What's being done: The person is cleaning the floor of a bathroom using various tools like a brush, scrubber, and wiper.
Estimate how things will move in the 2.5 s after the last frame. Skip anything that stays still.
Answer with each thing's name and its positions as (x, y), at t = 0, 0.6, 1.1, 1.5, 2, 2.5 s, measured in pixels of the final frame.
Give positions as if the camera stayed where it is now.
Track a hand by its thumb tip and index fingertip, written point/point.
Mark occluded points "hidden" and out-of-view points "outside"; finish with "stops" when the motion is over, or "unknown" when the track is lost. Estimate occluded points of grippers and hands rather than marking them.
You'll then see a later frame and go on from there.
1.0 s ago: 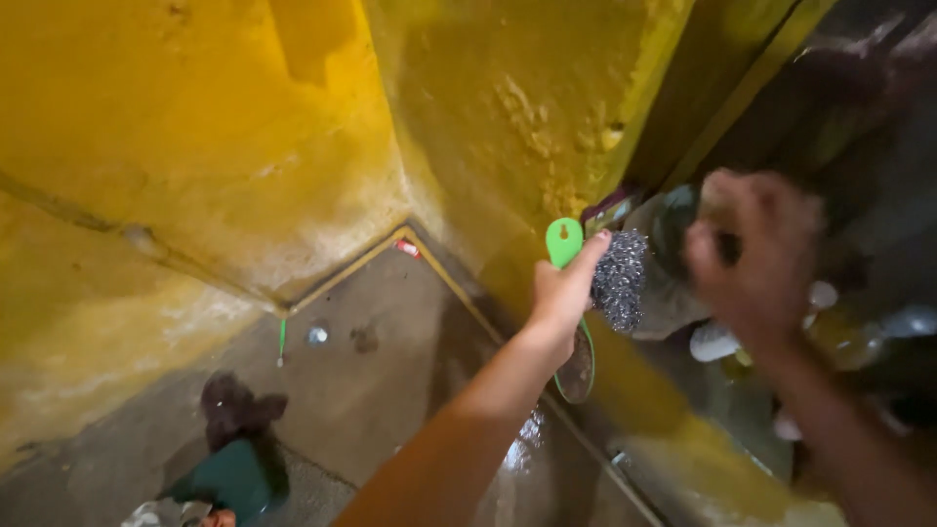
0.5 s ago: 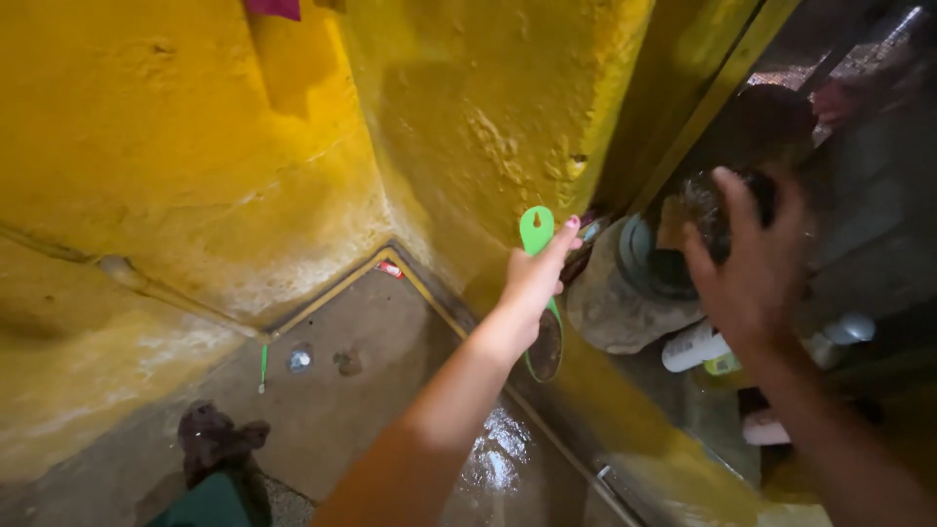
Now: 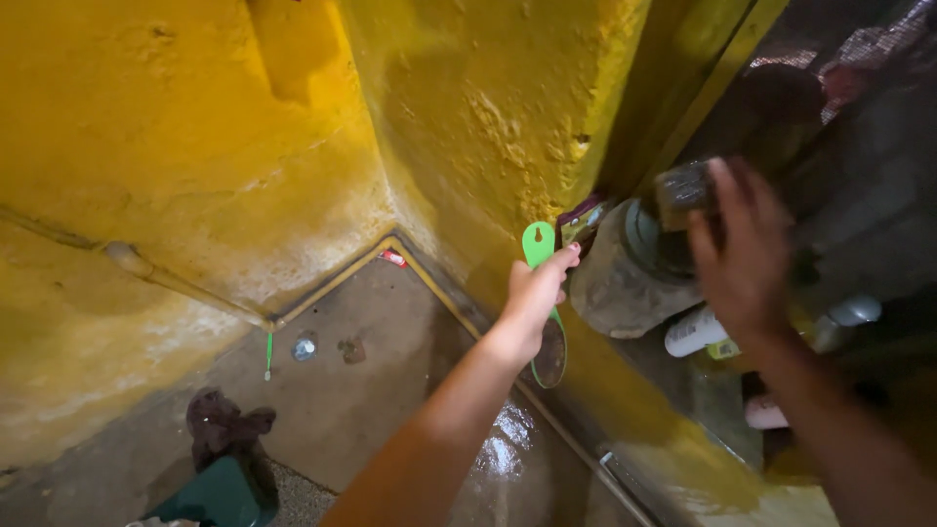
green plastic tea strainer: (545, 307) (585, 294) (662, 277) (717, 252) (719, 237) (720, 221)
steel wool scrubber: (694, 190) (546, 119) stops
left hand: (573, 248)/(577, 260) (587, 321)/(609, 294) (644, 275)/(646, 240) (719, 241)/(714, 239) (717, 253)/(716, 252) (703, 276)/(726, 243)
right hand: (695, 215)/(719, 161) (595, 294)/(596, 249) (681, 247)/(683, 241) (733, 243)/(747, 242) (754, 218)/(756, 222) (742, 222)/(752, 226)

